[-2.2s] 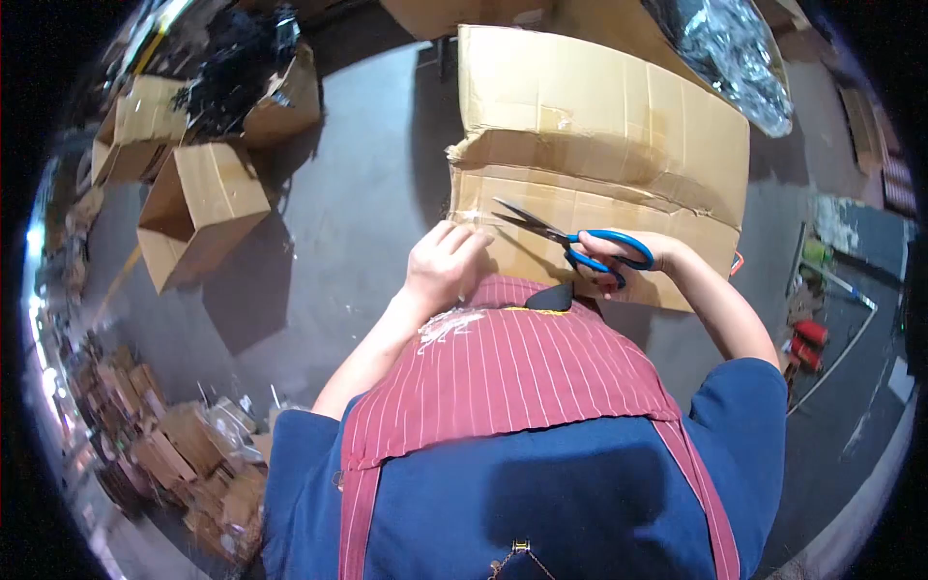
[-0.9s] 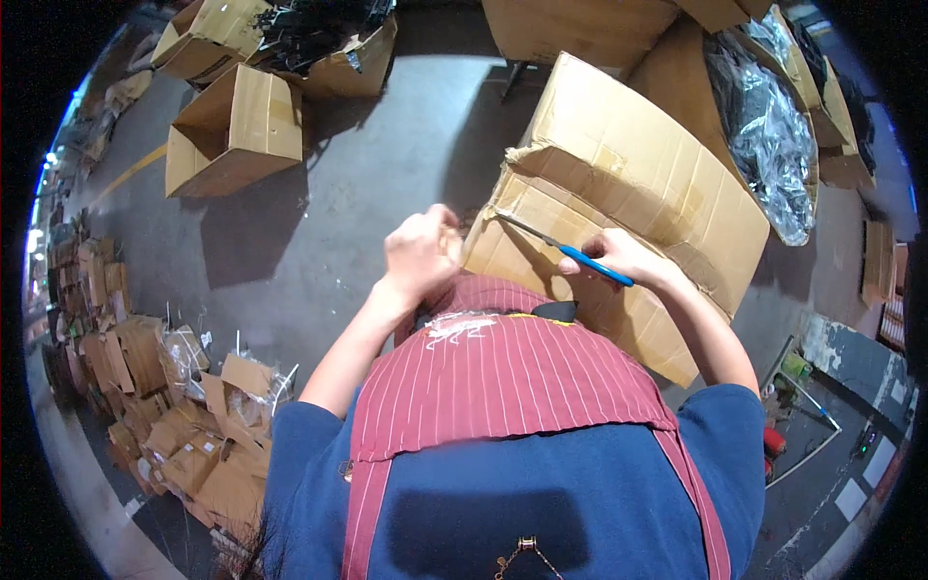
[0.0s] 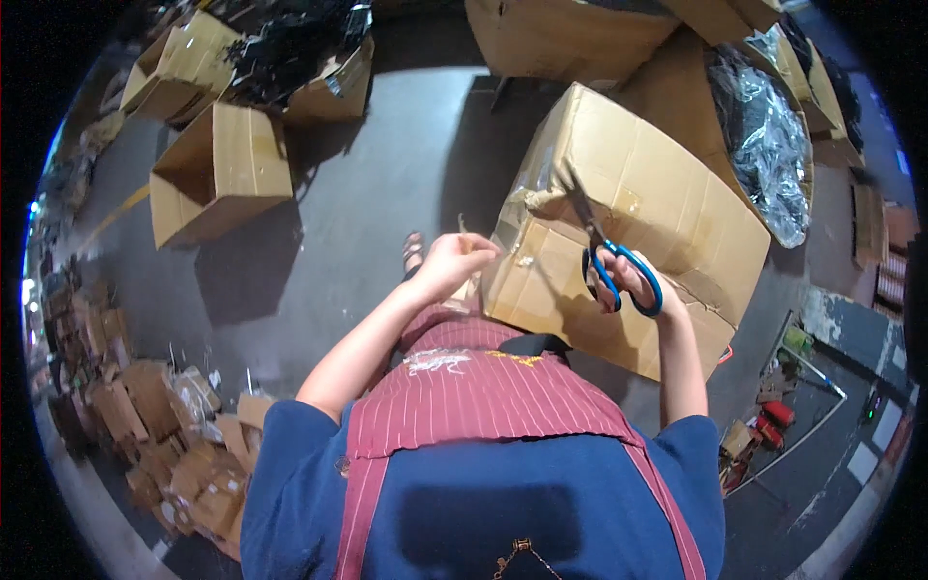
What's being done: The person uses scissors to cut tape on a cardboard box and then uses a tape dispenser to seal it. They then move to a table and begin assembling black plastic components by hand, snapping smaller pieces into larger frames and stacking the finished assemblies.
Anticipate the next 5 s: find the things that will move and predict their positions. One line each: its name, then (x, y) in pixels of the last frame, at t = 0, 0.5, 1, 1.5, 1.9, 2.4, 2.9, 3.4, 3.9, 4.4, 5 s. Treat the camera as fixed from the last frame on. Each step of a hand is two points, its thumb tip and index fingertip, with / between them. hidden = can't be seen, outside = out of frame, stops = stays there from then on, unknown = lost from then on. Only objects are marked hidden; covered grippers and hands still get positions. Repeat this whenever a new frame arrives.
blue-handled scissors: (599, 242) (354, 127) outside outside outside hidden hidden hidden hidden hidden hidden
large cardboard box: (626, 232) (626, 232) (626, 232) (626, 232) (626, 232) (626, 232) (626, 232) (626, 232) (638, 248) (714, 302) (708, 277)
blue and orange tape dispenser: (726, 355) (726, 355) (726, 355) (726, 355) (726, 355) (726, 355) (726, 355) (726, 355) (720, 348) (784, 370) (766, 345)
scrap of packing tape: (464, 229) (374, 230) (310, 234) (266, 238) hidden hidden hidden hidden hidden hidden hidden
left hand: (492, 255)/(494, 257) (311, 213)/(309, 211) (321, 203)/(318, 184) (271, 236)/(267, 242) (289, 198)/(290, 189) (295, 389)/(296, 392) (311, 303)/(311, 295) (579, 349)/(587, 337) (665, 360)/(666, 344) (757, 388)/(756, 370) (693, 348)/(693, 317)
right hand: (620, 265)/(604, 286) (411, 178)/(426, 184) outside outside (381, 28)/(372, 29) (467, 238)/(478, 243) (472, 352)/(476, 352) (694, 380)/(720, 373) (700, 352)/(724, 333) (771, 360)/(799, 322) (772, 342)/(772, 295)

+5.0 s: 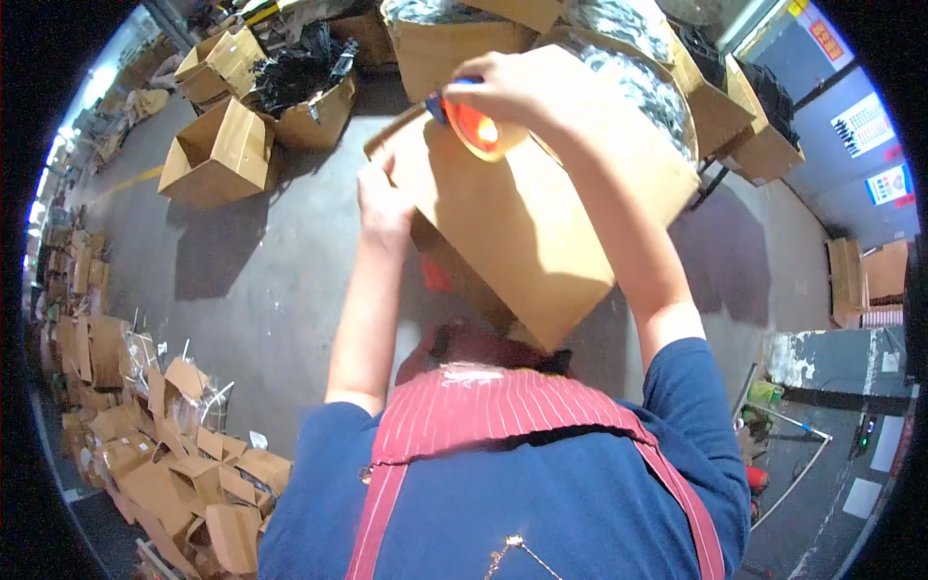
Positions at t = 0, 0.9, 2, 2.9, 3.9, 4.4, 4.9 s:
large cardboard box: (529, 196) (517, 207) (536, 191) (499, 216) (496, 225) (492, 217) (526, 214)
blue and orange tape dispenser: (473, 120) (635, 313) (606, 308) (443, 133) (639, 344) (606, 349) (590, 343)
left hand: (408, 153)/(413, 138) (354, 131)/(373, 132) (540, 370)/(544, 337) (370, 111)/(397, 110) (347, 126)/(361, 134) (347, 122)/(360, 131) (556, 361)/(555, 353)
right hand: (446, 95)/(461, 83) (641, 367)/(641, 309) (585, 346)/(597, 298) (426, 121)/(441, 115) (634, 386)/(630, 340) (603, 383)/(599, 344) (578, 368)/(585, 327)

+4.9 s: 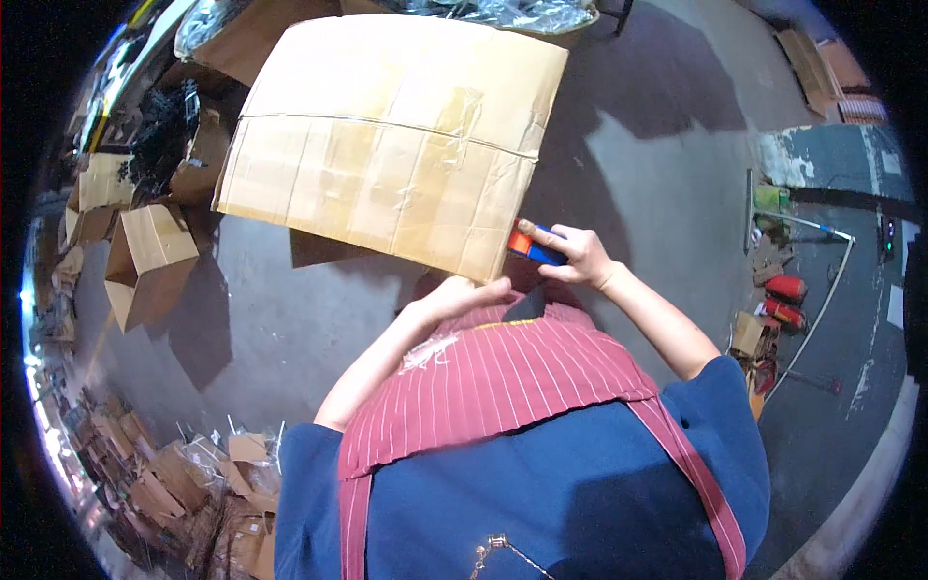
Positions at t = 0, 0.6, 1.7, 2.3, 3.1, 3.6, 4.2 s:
large cardboard box: (394, 145) (382, 203) (338, 157) (336, 154) (285, 237) (327, 247) (374, 148)
blue and orange tape dispenser: (535, 246) (481, 127) (438, 312) (443, 287) (350, 189) (212, 206) (267, 172)
left hand: (506, 282)/(509, 266) (207, 114)/(235, 66) (143, 120)/(161, 108) (151, 154)/(178, 132) (146, 153)/(127, 103) (134, 176)/(152, 153) (230, 174)/(248, 161)
right hand: (543, 270)/(527, 226) (434, 159)/(381, 26) (451, 338)/(426, 239) (460, 310)/(434, 248) (239, 240)/(218, 130) (172, 247)/(173, 193) (246, 179)/(239, 148)

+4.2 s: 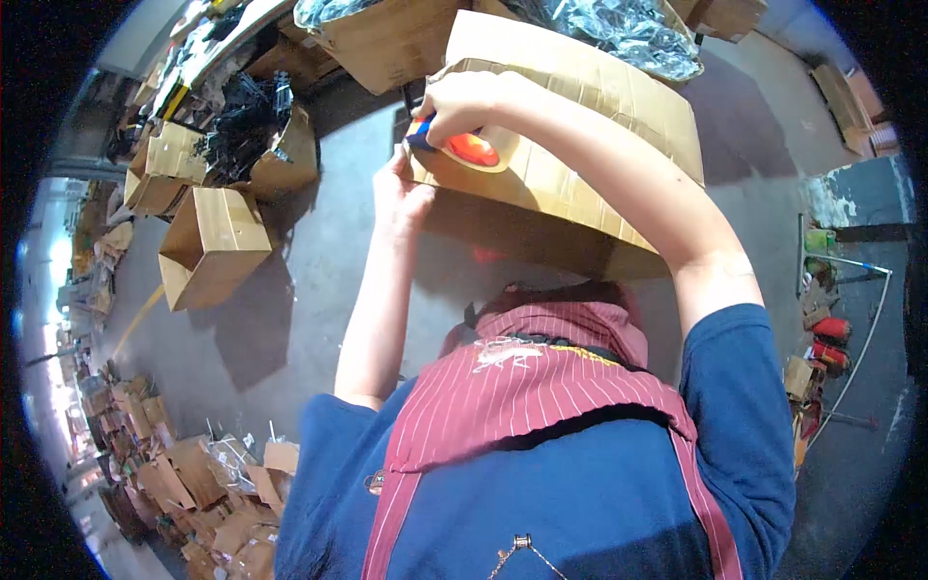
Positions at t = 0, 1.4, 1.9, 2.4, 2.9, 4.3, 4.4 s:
large cardboard box: (558, 152) (529, 164) (555, 151) (620, 136) (573, 179) (559, 129) (556, 127)
blue and orange tape dispenser: (458, 144) (654, 284) (646, 290) (737, 142) (527, 118) (662, 281) (669, 271)
left hand: (391, 141)/(414, 134) (348, 172)/(367, 160) (633, 284)/(634, 283) (551, 83)/(588, 71) (401, 84)/(429, 78) (655, 224)/(649, 221) (663, 201)/(661, 205)
right hand: (439, 143)/(420, 113) (656, 306)/(648, 268) (642, 307)/(645, 262) (743, 160)/(696, 68) (492, 102)/(518, 82) (652, 300)/(672, 234) (661, 286)/(686, 217)

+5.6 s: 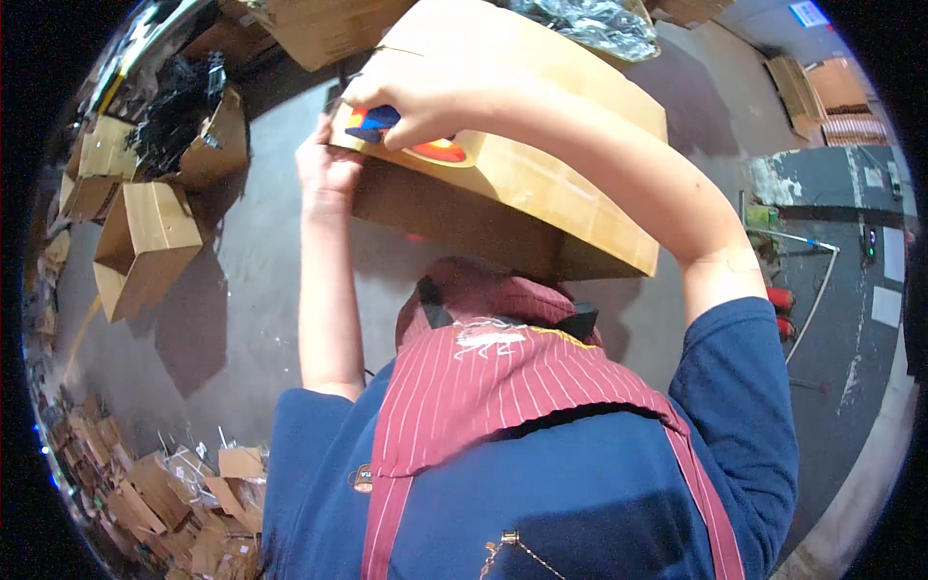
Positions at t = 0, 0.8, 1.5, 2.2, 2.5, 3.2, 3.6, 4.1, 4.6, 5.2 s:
large cardboard box: (500, 152) (458, 148) (475, 126) (553, 178) (541, 161) (507, 152) (537, 142) (601, 121) (574, 187) (531, 171)
blue and orange tape dispenser: (409, 136) (644, 292) (591, 259) (639, 82) (480, 81) (704, 322) (655, 301) (729, 262) (590, 107) (430, 134)
flat cardboard sheet: hidden hidden hidden (578, 232) hidden hidden hidden hidden (596, 260) hidden
left hand: (321, 114)/(343, 104) (249, 157)/(263, 151) (579, 234)/(571, 238) outside (355, 19)/(375, 11) (293, 59)/(337, 46) (359, 90)/(402, 91) (604, 99)/(654, 106) (384, 66)/(403, 67) (347, 110)/(371, 102)
right hand: (386, 142)/(358, 111) (653, 316)/(637, 271) (590, 274)/(589, 221) (543, 86)/(527, 39) (434, 57)/(472, 32) (715, 362)/(717, 281) (656, 331)/(671, 269) (713, 301)/(752, 221) (589, 135)/(554, 65) (413, 137)/(388, 95)

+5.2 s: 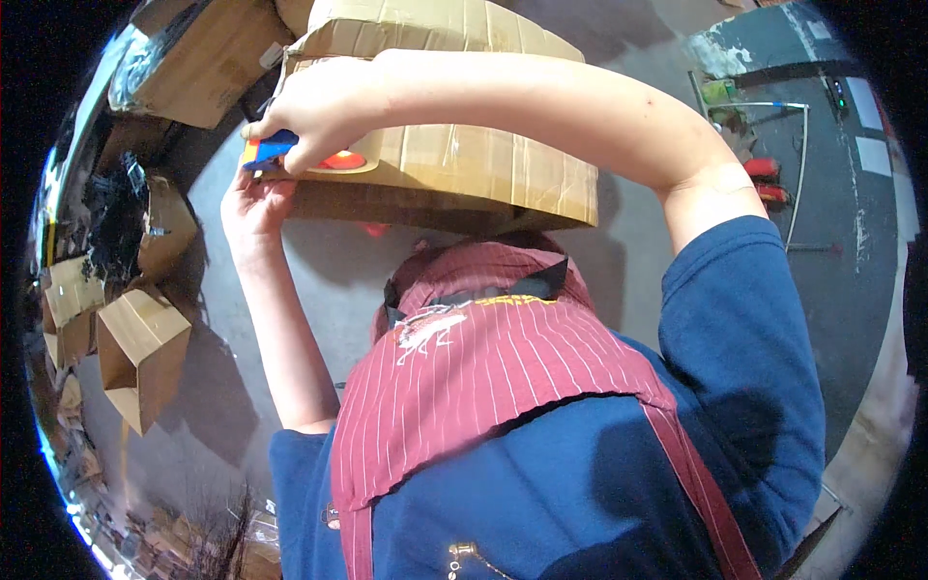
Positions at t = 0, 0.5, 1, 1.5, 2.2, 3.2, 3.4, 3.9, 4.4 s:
large cardboard box: (442, 130) (433, 128) (426, 128) (396, 107) (370, 116) (373, 182) (360, 168) (370, 166) (366, 178)
blue and orange tape dispenser: (307, 152) (471, 175) (520, 136) (547, 127) (556, 185) (510, 127) (494, 124) (531, 133) (527, 133)
flat cardboard sheet: hidden hidden hidden hidden hidden (302, 135) (305, 120) (357, 92) (338, 179)
left hand: (240, 161)/(258, 142) (272, 151)/(281, 141) (365, 146)/(365, 148) (372, 169)/(375, 166) (321, 77)/(308, 103) (435, 291)/(430, 282) (420, 281)/(439, 238) (292, 123)/(289, 102) (276, 144)/(276, 146)
right hand: (289, 166)/(254, 137) (461, 186)/(436, 160) (483, 149)/(478, 140) (582, 122)/(527, 95) (587, 172)/(524, 157) (560, 137)/(509, 85) (526, 126)/(490, 89) (556, 139)/(535, 109) (554, 136)/(535, 109)

